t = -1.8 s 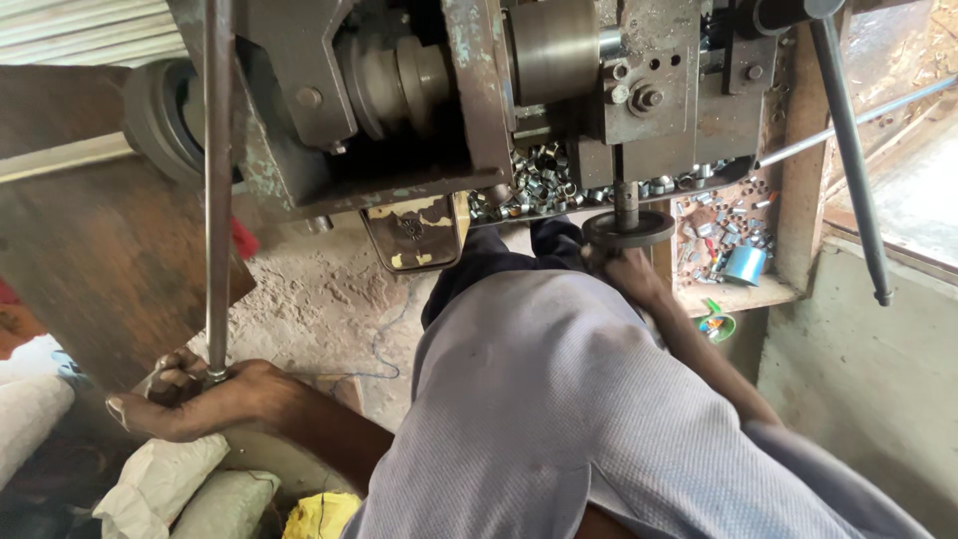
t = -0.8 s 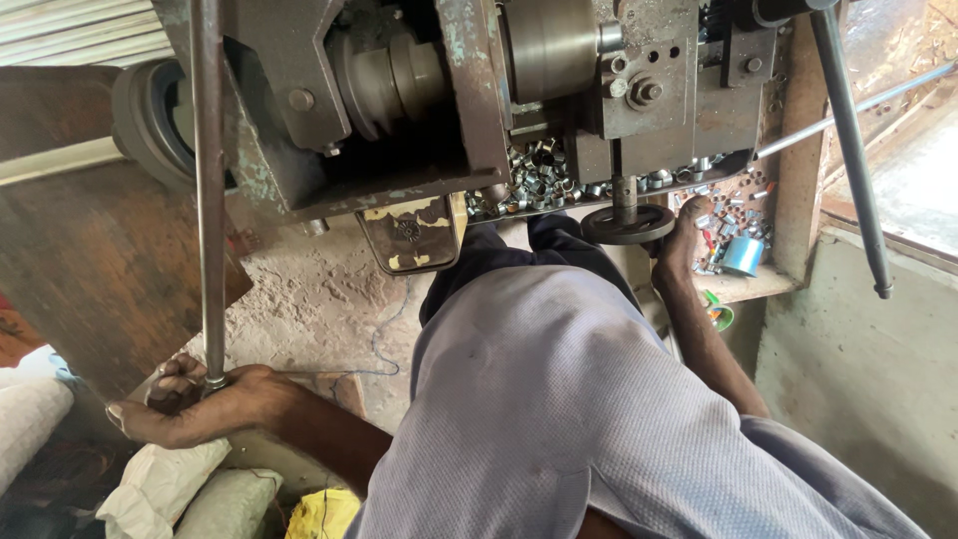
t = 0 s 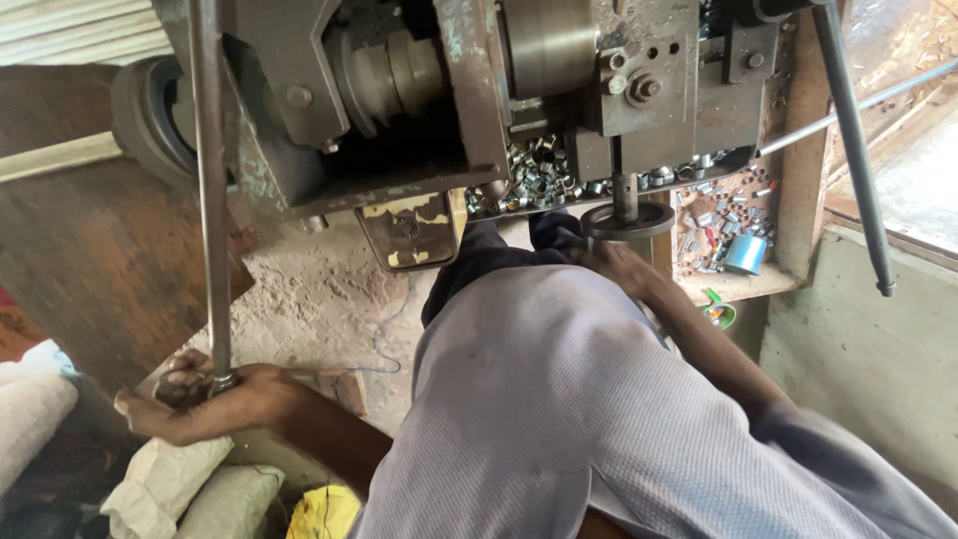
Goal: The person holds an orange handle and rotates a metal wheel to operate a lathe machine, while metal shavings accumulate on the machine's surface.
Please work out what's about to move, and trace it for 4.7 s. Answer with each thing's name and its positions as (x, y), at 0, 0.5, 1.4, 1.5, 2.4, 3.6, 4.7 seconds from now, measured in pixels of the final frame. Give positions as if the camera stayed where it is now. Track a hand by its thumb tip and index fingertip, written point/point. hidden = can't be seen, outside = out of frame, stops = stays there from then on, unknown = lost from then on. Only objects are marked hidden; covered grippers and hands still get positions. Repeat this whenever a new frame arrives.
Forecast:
left hand: (135, 418)/(124, 382) (122, 415)/(146, 389) stops
right hand: (599, 258)/(593, 266) (619, 257)/(611, 248) (703, 199)/(646, 214) (700, 199)/(645, 214) (608, 257)/(603, 263) (705, 209)/(651, 215) (645, 224)/(632, 234)

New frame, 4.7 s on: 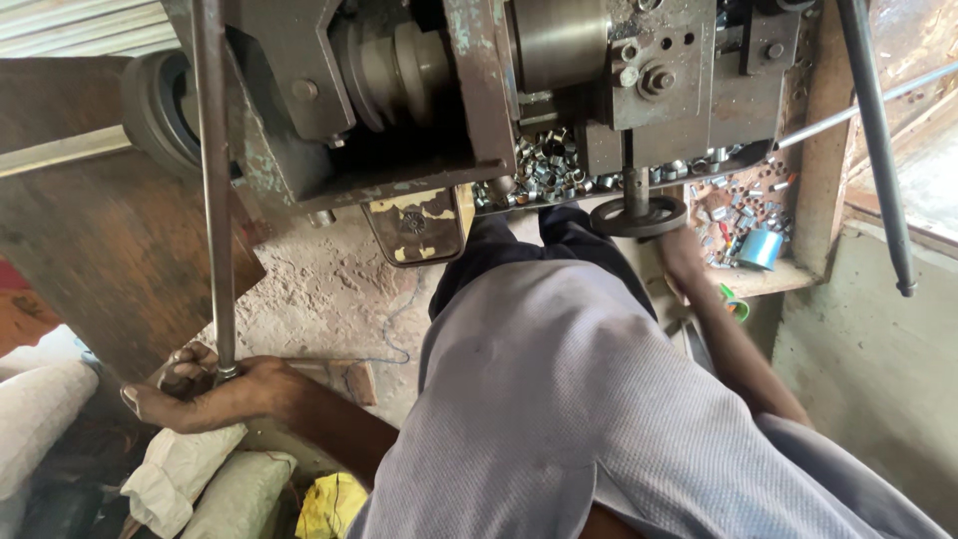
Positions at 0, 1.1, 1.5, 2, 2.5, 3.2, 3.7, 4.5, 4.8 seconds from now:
left hand: (136, 399)/(156, 377) (127, 400)/(156, 382) (131, 402)/(157, 380) (131, 404)/(163, 381) (130, 406)/(136, 376) (123, 402)/(156, 382) (131, 402)/(131, 370) (130, 406)/(162, 380) (136, 396)/(146, 370)
right hand: (655, 216)/(641, 227) (605, 245)/(604, 244) (716, 199)/(663, 208) (712, 192)/(656, 200) (673, 226)/(658, 229) (622, 254)/(621, 249) (696, 206)/(656, 220) (724, 194)/(664, 202) (580, 225)/(592, 246)

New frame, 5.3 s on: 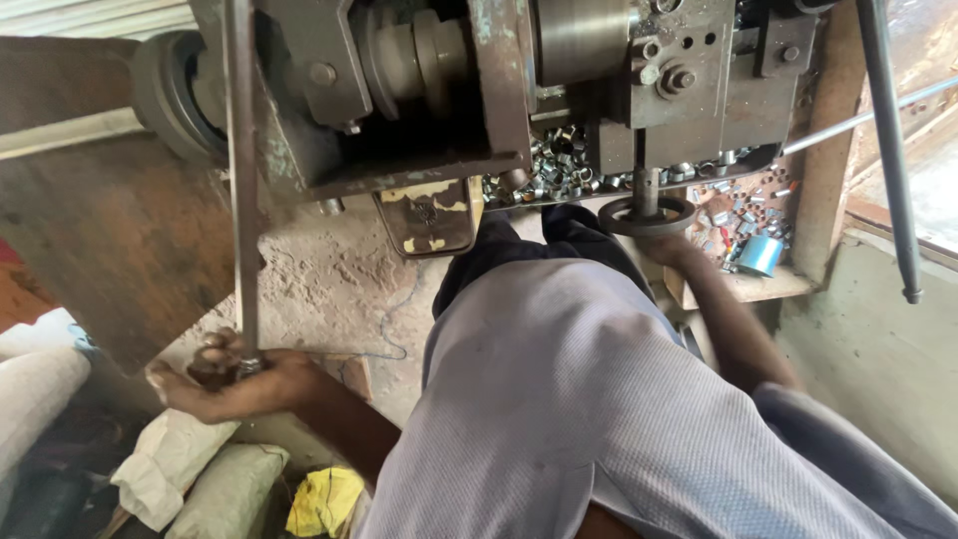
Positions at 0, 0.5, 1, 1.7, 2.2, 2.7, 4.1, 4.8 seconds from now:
left hand: (164, 401)/(151, 365) (140, 384)/(138, 362) (141, 394)/(158, 367) (145, 396)/(163, 368) (148, 388)/(153, 360) (134, 399)/(164, 372) (139, 390)/(159, 369) (141, 395)/(167, 377)
right hand: (616, 232)/(624, 225) (669, 240)/(648, 239) (726, 201)/(671, 209) (725, 204)/(674, 207) (684, 234)/(669, 236) (608, 230)/(610, 234) (724, 197)/(663, 207) (635, 254)/(631, 253)

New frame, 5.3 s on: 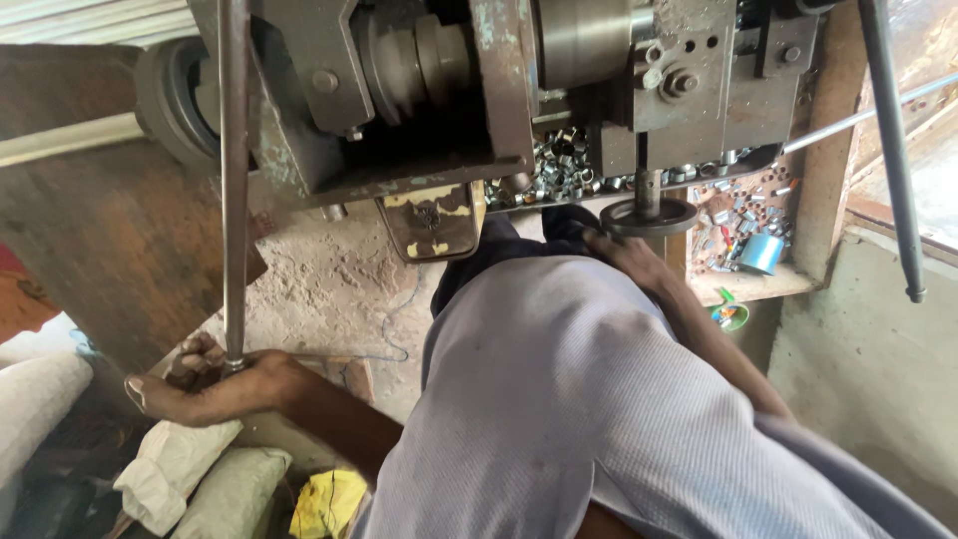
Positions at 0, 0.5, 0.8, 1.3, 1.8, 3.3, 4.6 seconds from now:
long steel lever handle: (235, 175) (235, 179) (229, 178) (231, 181) (226, 176) (263, 185) (246, 180)
left hand: (141, 393)/(164, 368) (140, 392)/(137, 367) (142, 394)/(138, 368) (144, 393)/(162, 371) (142, 395)/(135, 363) (259, 344)/(200, 386) (146, 397)/(158, 378)
right hand: (605, 247)/(606, 250) (670, 229)/(638, 245) (725, 200)/(671, 206) (722, 201)/(665, 207) (679, 231)/(666, 231) (607, 233)/(601, 220) (692, 218)/(656, 237)

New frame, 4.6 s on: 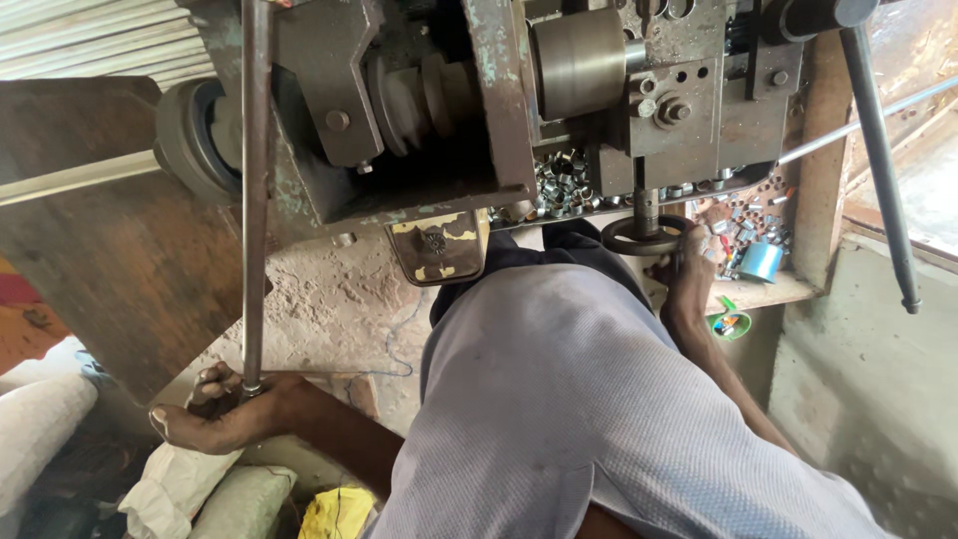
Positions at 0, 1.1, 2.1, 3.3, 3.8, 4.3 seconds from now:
round metal handwheel: (648, 235) (649, 236) (649, 235) (642, 234) (635, 229) (626, 228)
long steel lever handle: (254, 201) (252, 200) (248, 201) (274, 209) (246, 198) (233, 192)
left hand: (158, 417)/(169, 398) (163, 421)/(162, 390) (164, 419)/(161, 392) (249, 371)/(208, 395) (220, 416)/(192, 392) (190, 401)/(202, 386)
right hand: (692, 230)/(657, 248) (737, 218)/(681, 241) (733, 216)/(663, 220) (610, 252)/(602, 244) (604, 243)/(593, 235) (600, 246)/(582, 237)

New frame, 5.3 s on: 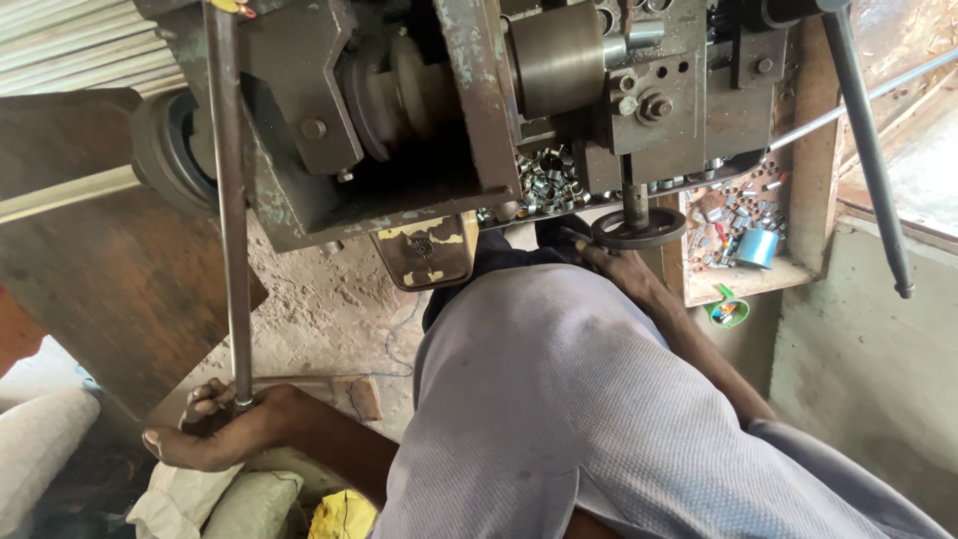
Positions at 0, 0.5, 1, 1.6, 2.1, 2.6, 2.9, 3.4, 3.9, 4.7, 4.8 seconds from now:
left hand: (154, 437)/(156, 415) (153, 431)/(156, 399) (152, 429)/(169, 404) (152, 427)/(155, 405) (148, 427)/(162, 400) (154, 424)/(157, 396) (185, 426)/(178, 398) (143, 420)/(153, 396) (140, 421)/(145, 396) (146, 421)/(158, 399) (143, 422)/(162, 397)
right hand: (577, 244)/(590, 260) (620, 237)/(616, 230) (718, 215)/(667, 229) (720, 211)/(665, 215) (607, 231)/(602, 249) (617, 245)/(611, 246) (613, 233)/(617, 233) (619, 234)/(620, 232) (717, 206)/(664, 220) (625, 239)/(621, 253) (577, 241)/(582, 244)

